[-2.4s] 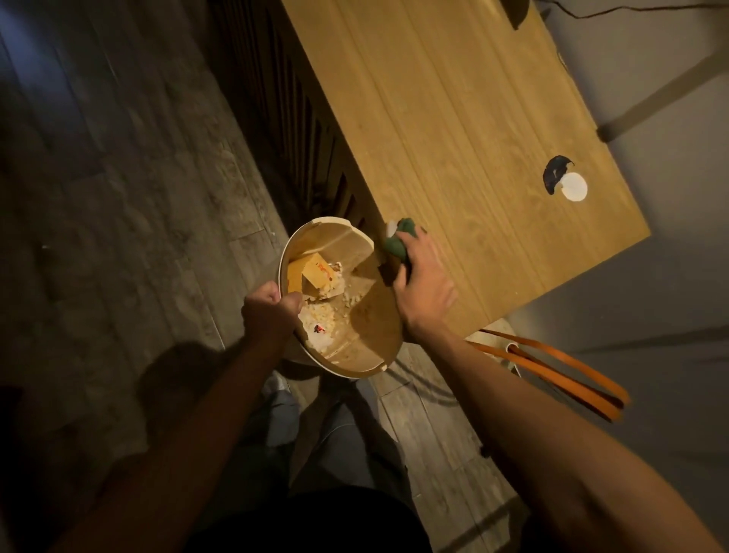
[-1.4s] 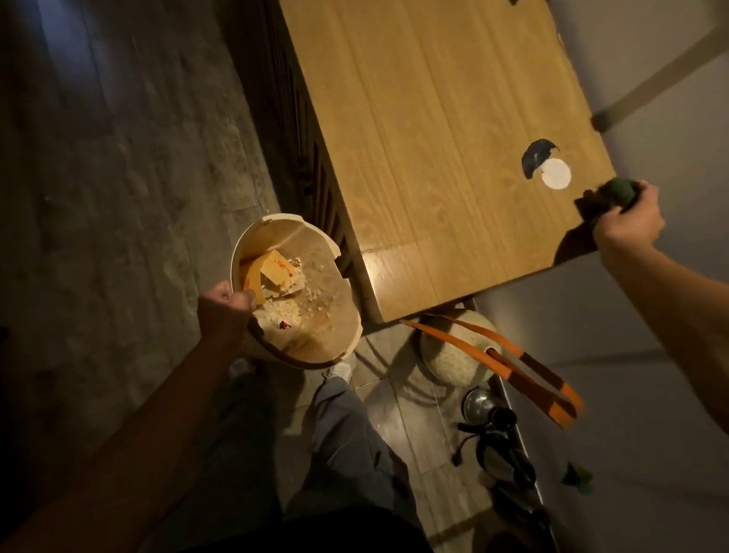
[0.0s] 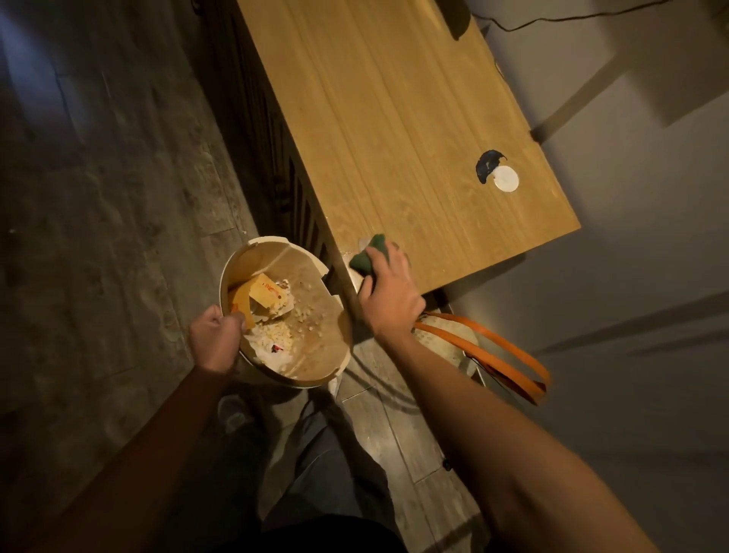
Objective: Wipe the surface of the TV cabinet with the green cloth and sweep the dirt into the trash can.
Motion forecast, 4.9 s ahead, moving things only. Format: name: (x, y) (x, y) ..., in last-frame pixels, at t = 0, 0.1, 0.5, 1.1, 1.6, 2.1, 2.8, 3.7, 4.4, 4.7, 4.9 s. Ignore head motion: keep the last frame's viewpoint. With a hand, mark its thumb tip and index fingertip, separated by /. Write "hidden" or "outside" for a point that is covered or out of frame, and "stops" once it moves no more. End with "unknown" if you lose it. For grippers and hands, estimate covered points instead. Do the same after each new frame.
beige trash can: (286, 312) (284, 316) (285, 325) (291, 321) (292, 322) (280, 301) (264, 261) (114, 208) (96, 62) (100, 39) (112, 48)
green cloth: (370, 255) (336, 267) (316, 286) (503, 234) (372, 290) (424, 203) (265, 278) (175, 183) (133, 35) (129, 12) (135, 17)
left hand: (241, 326)/(235, 323) (241, 329)/(236, 321) (239, 333)/(235, 329) (240, 326)/(233, 331) (243, 329)/(237, 330) (228, 315)/(223, 312) (222, 277)/(209, 276) (50, 227)/(41, 218) (38, 67)/(36, 58) (45, 36)/(52, 26) (68, 40)/(74, 29)
right hand: (367, 280)/(368, 249) (336, 293)/(332, 260) (331, 297)/(320, 262) (501, 248)/(497, 222) (357, 312)/(349, 275) (432, 210)/(436, 180) (279, 283)/(255, 260) (176, 177)/(176, 150) (130, 22)/(141, 17) outside (133, 6)/(145, 7)

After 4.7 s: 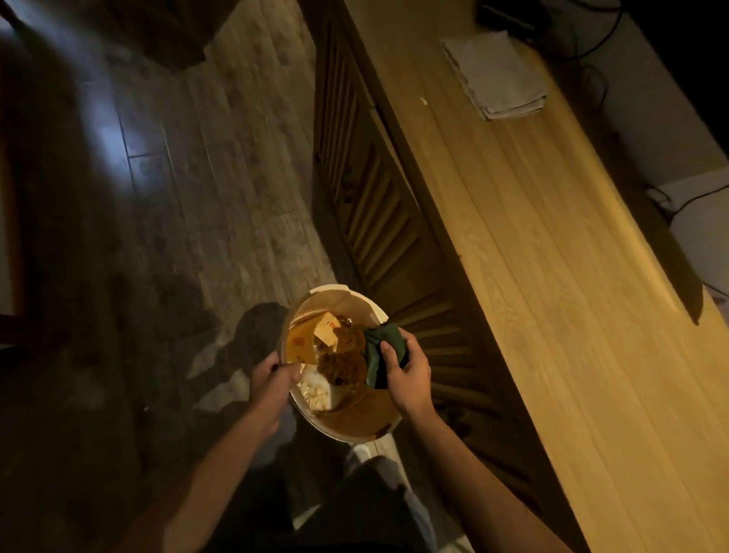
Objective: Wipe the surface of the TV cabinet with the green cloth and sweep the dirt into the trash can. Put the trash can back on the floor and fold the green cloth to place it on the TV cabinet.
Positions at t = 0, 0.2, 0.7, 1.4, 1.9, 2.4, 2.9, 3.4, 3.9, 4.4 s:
beige trash can: (341, 364) (328, 340) (317, 311) (311, 309) stops
green cloth: (384, 352) (363, 320) (348, 301) (333, 290) (331, 286) (334, 258) (366, 225) (392, 199) (342, 178) (361, 162)
left hand: (296, 378)/(301, 364) (290, 338)/(296, 326) (291, 312)/(293, 308) (284, 305)/(286, 300) (283, 310)/(278, 310) (319, 257)/(321, 255) (369, 229)/(378, 217) (370, 174)/(367, 158) (340, 166)/(334, 154) (350, 135)/(344, 117)
right hand: (384, 344)/(388, 329) (363, 312)/(368, 301) (347, 294)/(353, 289) (332, 283)/(336, 276) (330, 278)/(334, 271) (332, 250)/(340, 240) (382, 210)/(359, 216) (467, 174)/(381, 164) (376, 167)/(342, 155) (393, 159)/(390, 164)

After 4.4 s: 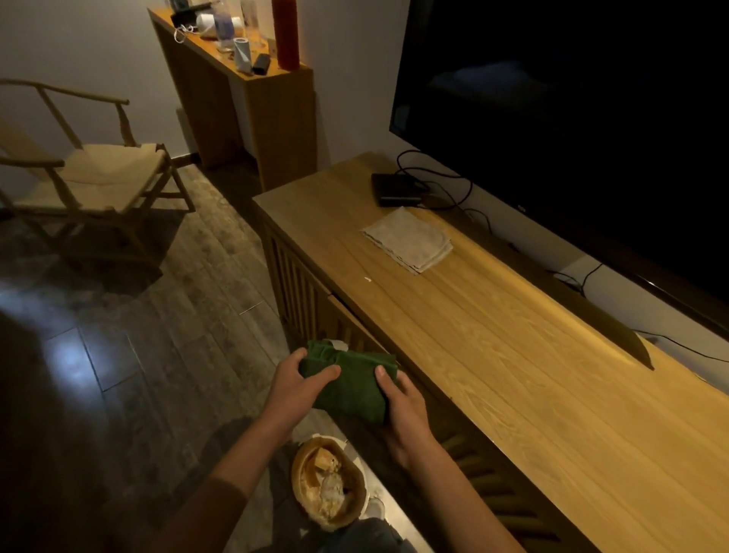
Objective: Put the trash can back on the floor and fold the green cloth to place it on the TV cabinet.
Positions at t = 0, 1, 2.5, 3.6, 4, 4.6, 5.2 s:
green cloth: (351, 381) (363, 272) (354, 256) (364, 311) (383, 328) (407, 294) (384, 268)
left hand: (337, 367)/(326, 351) (354, 269)/(347, 264) (287, 322)/(297, 320) (367, 314)/(354, 318) (387, 329)/(369, 332) (397, 300)/(390, 288) (376, 269)/(374, 256)
right hand: (375, 372)/(371, 369) (389, 282)/(391, 284) (373, 267)/(368, 252) (366, 337)/(364, 305) (391, 334)/(394, 321) (425, 310)/(431, 309) (408, 283)/(406, 280)

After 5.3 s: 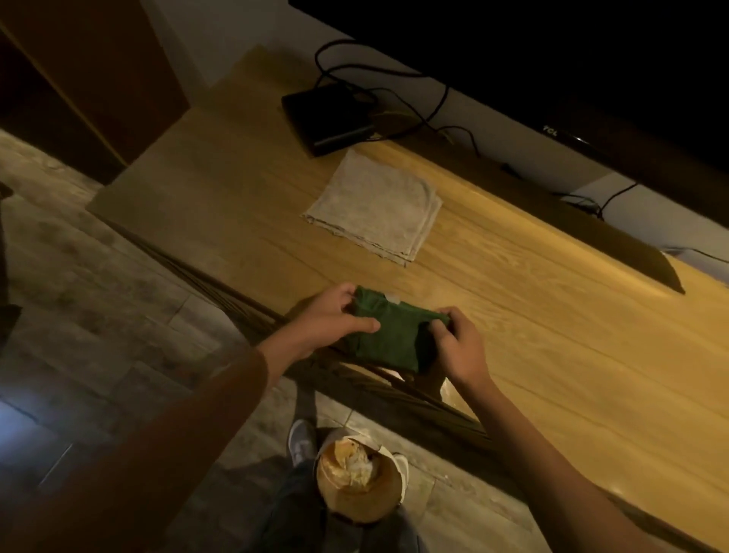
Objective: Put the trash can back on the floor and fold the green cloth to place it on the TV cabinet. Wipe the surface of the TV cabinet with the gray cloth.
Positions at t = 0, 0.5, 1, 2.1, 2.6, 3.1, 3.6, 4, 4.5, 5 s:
green cloth: (393, 332) (371, 341) (325, 292) stops
gray cloth: (375, 206) (375, 206) (375, 206) (396, 226) (484, 276) (473, 367) (471, 365) (439, 356) (506, 404) (505, 336)
left hand: (379, 325)/(366, 295) (364, 330)/(359, 301) (310, 281)/(301, 262) (382, 208)/(391, 186) (470, 249)/(478, 222) (422, 372)/(412, 333) (384, 306)/(393, 302) (406, 281)/(414, 283) (430, 299)/(435, 292) (447, 289)/(444, 270)
right hand: (432, 322)/(428, 322) (390, 357)/(408, 330) (345, 290)/(361, 260) (418, 248)/(419, 249) (523, 300)/(518, 294) (508, 421)/(537, 404) (453, 343)/(464, 315) (389, 343)/(408, 308) (468, 433)/(466, 390) (461, 335)/(471, 297)

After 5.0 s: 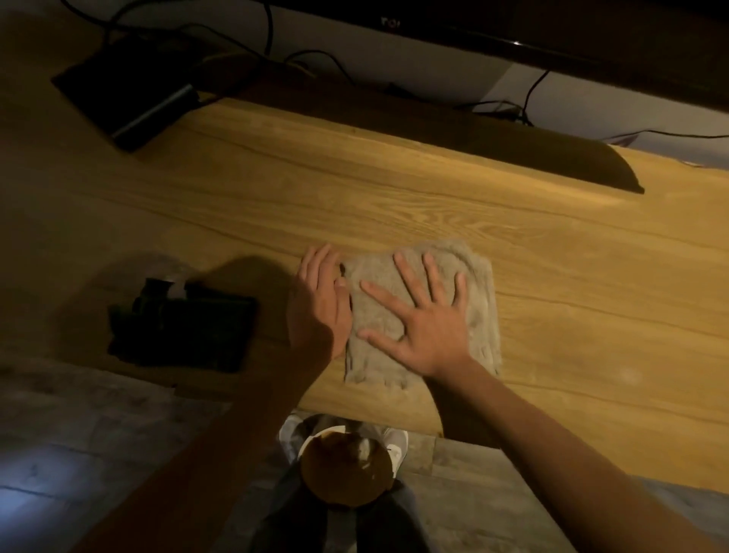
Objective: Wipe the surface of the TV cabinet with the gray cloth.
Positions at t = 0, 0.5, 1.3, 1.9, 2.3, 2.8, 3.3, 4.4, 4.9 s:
gray cloth: (420, 316) (453, 172) (517, 418) (553, 294) (577, 188) (600, 284) (629, 434) (653, 206) (692, 402)
left hand: (337, 279)/(333, 253) (352, 279)/(343, 251) (419, 318)/(422, 278) (469, 277)/(458, 242) (471, 273)/(457, 234) (477, 274)/(464, 235) (542, 337)/(551, 300) (562, 294)/(546, 252) (584, 325)/(587, 286)
right hand: (365, 331)/(370, 279) (405, 167)/(418, 135) (463, 426)/(465, 374) (501, 297)/(503, 252) (532, 180)/(542, 160) (548, 281)/(554, 240) (562, 445)/(569, 392) (611, 204)/(606, 178) (626, 407)/(628, 359)

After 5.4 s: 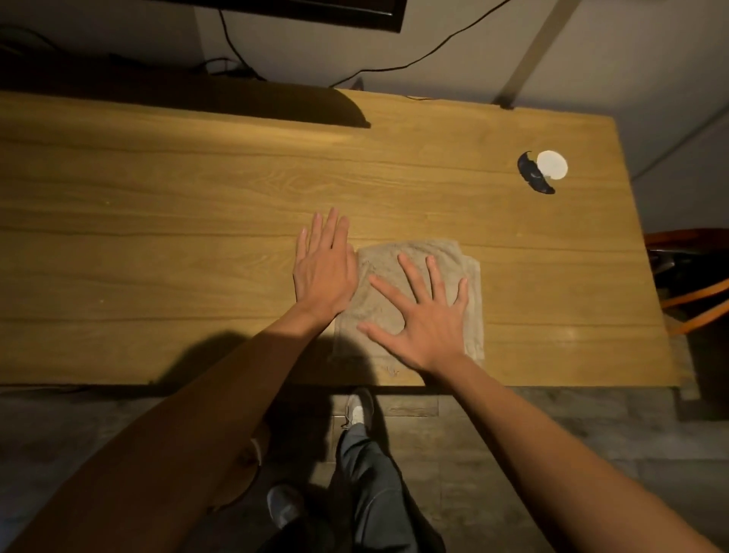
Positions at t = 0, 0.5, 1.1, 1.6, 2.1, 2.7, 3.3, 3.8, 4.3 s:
gray cloth: (410, 308) (432, 144) (452, 192) (497, 351) (520, 208) (536, 178) (569, 341) (596, 227) (587, 137)
left hand: (347, 246)/(342, 215) (351, 240)/(351, 209) (361, 236)/(354, 201) (397, 265)/(398, 232) (438, 213)/(437, 182) (442, 208)/(442, 174) (491, 285)/(481, 248) (523, 242)/(511, 205) (526, 224)/(521, 188)
right hand: (364, 324)/(375, 275) (395, 141)/(407, 118) (412, 200)/(422, 168) (454, 372)/(468, 326) (481, 209)/(493, 179) (498, 181)/(506, 155) (528, 363)/(533, 319) (557, 231)/(567, 200) (577, 136)/(582, 116)

